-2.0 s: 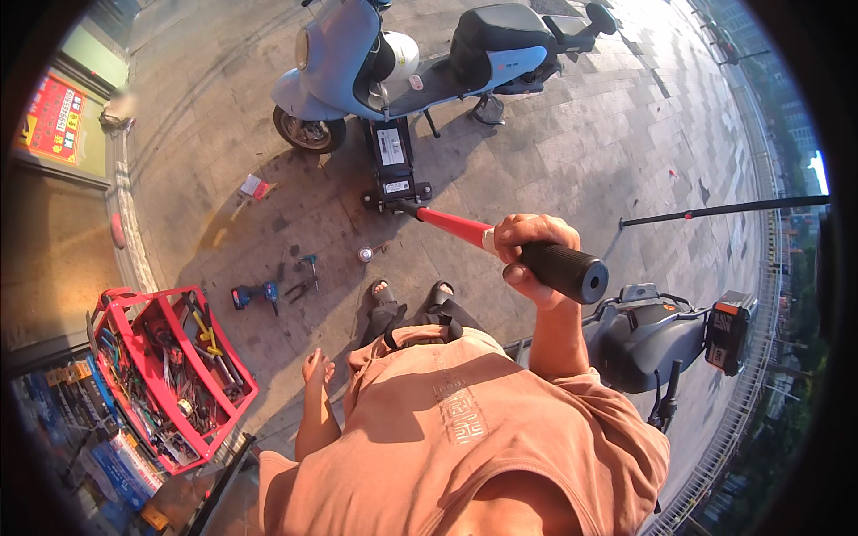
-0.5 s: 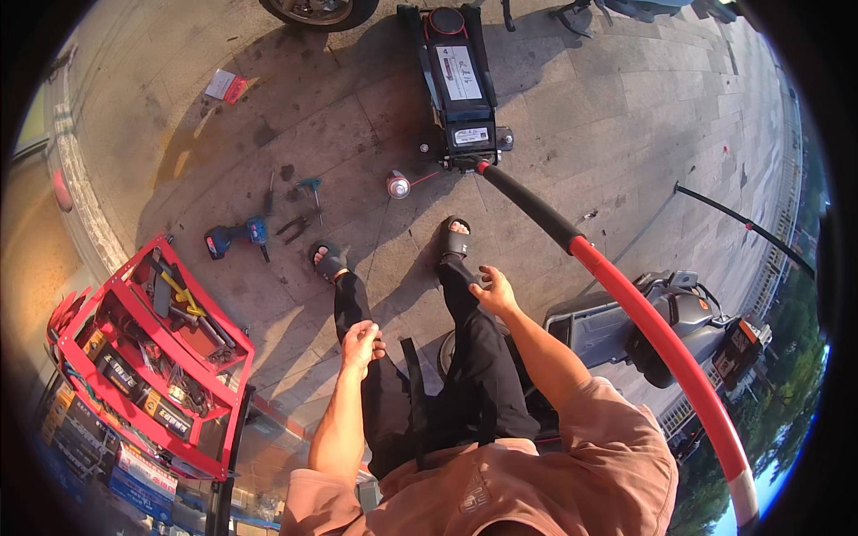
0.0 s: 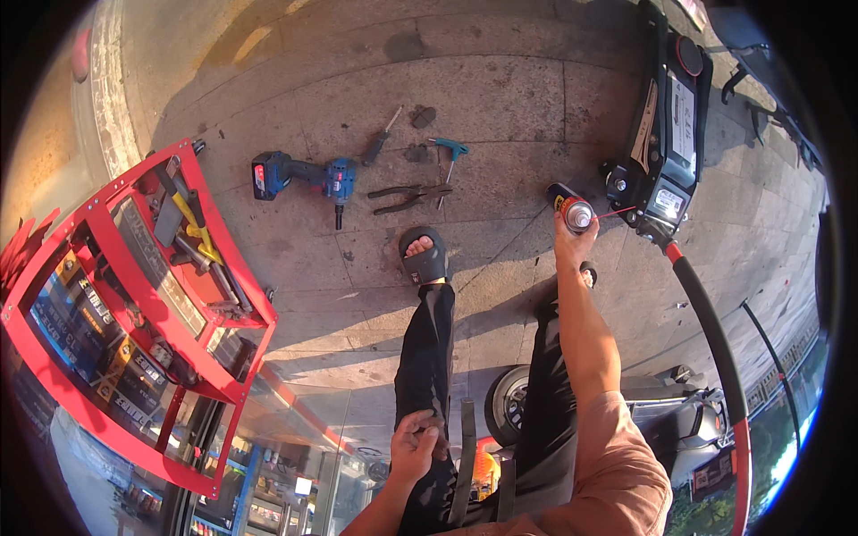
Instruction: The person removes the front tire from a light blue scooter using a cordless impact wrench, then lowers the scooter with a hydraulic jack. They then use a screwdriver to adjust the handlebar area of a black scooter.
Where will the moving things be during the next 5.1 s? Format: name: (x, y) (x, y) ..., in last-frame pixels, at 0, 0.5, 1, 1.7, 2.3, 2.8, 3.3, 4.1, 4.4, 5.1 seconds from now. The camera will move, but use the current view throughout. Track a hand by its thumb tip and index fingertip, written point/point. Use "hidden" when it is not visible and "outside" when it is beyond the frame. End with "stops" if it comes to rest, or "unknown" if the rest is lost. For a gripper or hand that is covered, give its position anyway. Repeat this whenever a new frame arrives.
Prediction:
black hydraulic floor jack with red handle: (669, 154) (669, 154) (669, 154) (669, 154) hidden hidden hidden (548, 44) stops
spray can with red straw: (571, 209) (255, 257) (248, 240) stops
left hand: (431, 428)/(429, 413) (401, 428)/(404, 414) (372, 427)/(378, 410) (343, 407)/(343, 395) (340, 440)/(333, 420) (265, 398)/(265, 379) (229, 324)/(239, 314) outside/(594, 526) unknown
right hand: (554, 215)/(584, 210) (293, 261)/(271, 231) (277, 261)/(269, 227) unknown

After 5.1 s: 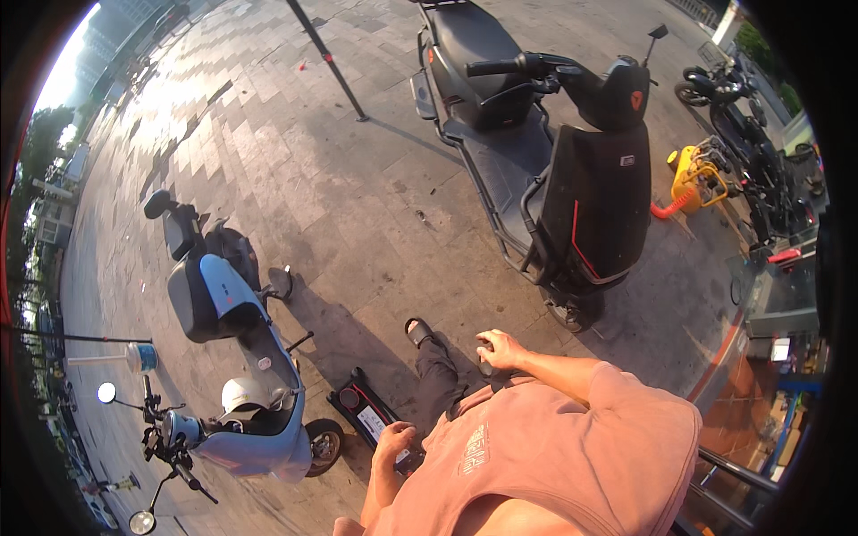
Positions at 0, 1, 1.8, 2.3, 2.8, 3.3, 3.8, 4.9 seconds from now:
left hand: (414, 426)/(415, 423) (364, 341)/(364, 343) (451, 120)/(452, 125) (533, 72)/(538, 59) (537, 78)/(536, 63) (532, 72)/(536, 62) (538, 54)/(543, 56) (545, 70)/(564, 62)
right hand: (477, 350)/(477, 336) (483, 212)/(486, 207) (543, 126)/(541, 127) (534, 129)/(532, 128) (540, 125)/(537, 122) (542, 134)/(537, 132) (525, 143)/(523, 142) (506, 139)/(506, 139)

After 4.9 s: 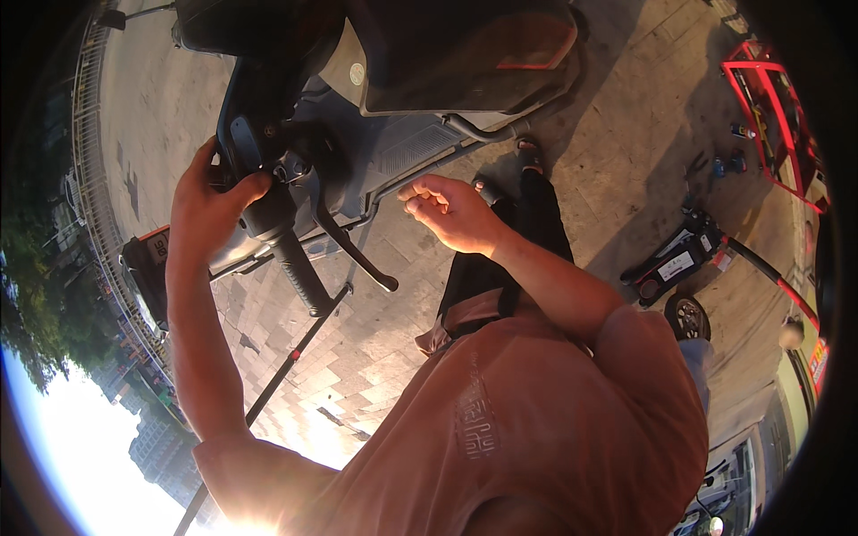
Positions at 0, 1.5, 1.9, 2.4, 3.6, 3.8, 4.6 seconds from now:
left hand: (260, 181)/(226, 141) (311, 224)/(318, 219) (386, 274)/(392, 274) (397, 245)/(408, 242) (452, 293)/(470, 285) (447, 296)/(464, 289) (462, 266)/(477, 263)
right hand: (409, 205)/(402, 199) (328, 46)/outside (347, 6)/outside outside (308, 19)/outside (308, 16)/outside outside

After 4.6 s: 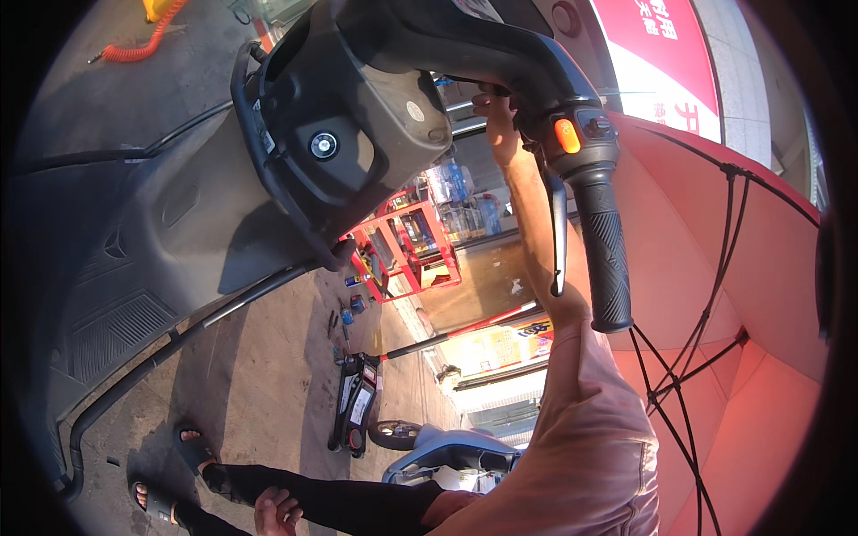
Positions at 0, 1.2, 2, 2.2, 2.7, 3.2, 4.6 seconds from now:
left hand: (266, 501)/(271, 490) (188, 407)/(187, 399) (209, 411)/(209, 405) (216, 413)/(216, 413) (438, 29)/(402, 78) (363, 6)/(276, 61) (398, 266)/(388, 275)
right hand: (487, 89)/(480, 81) (511, 76)/(522, 76) (527, 73)/(509, 61) (460, 76)/(470, 68) (373, 394)/(371, 365) (384, 365)/(377, 366) (435, 258)/(438, 261)

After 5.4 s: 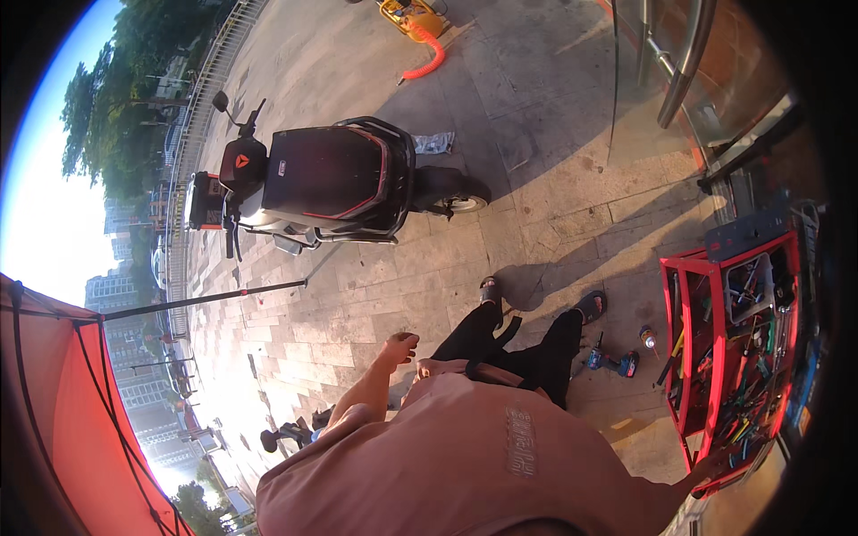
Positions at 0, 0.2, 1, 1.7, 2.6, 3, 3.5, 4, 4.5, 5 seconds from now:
red-handled screwdriver: hidden hidden (354, 263) (285, 256) (266, 210) (264, 207) (260, 196) (266, 189) stops
left hand: (417, 336)/(417, 337) (409, 344)/(413, 346) (281, 309)/(287, 306) (239, 226)/(232, 212) (237, 204)/(224, 193) (240, 203)/(223, 194) (244, 202)/(222, 194) (251, 194)/(249, 185) (249, 195)/(254, 191) (250, 194)/(253, 191)
right hand: (721, 447)/(727, 455) (690, 409)/(697, 414) (357, 274)/(362, 264) (284, 265)/(290, 257) (276, 224)/(277, 214) (275, 217)/(274, 209) (274, 208)/(272, 198) (285, 191)/(280, 188) stops

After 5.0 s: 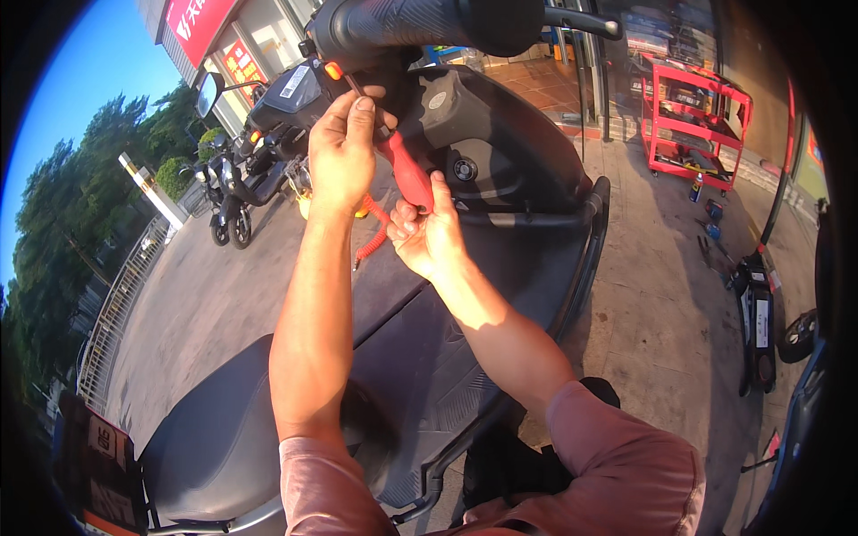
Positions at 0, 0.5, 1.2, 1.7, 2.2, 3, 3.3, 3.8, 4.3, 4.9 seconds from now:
red-handled screwdriver: (393, 145) (396, 138) (385, 140) (369, 144) (368, 144) (371, 139) (365, 139) (444, 279) (383, 290) (360, 384)
left hand: (367, 101)/(383, 96) (362, 98)/(380, 90) (302, 83)/(279, 47) (311, 78)/(300, 57) (303, 78)/(294, 54) (304, 70)/(299, 50) (298, 79)/(303, 55) (296, 60)/(296, 20) (324, 46)/(314, 18) (293, 27)/(294, 4)
right hand: (434, 171)/(402, 182) (445, 167)/(413, 177) (436, 170)/(417, 168) (416, 178)/(397, 168) (384, 180)/(385, 153) (385, 168)/(391, 147) (423, 155)/(402, 154) (482, 290)/(460, 288) (425, 310)/(403, 307) (391, 396)/(384, 383)

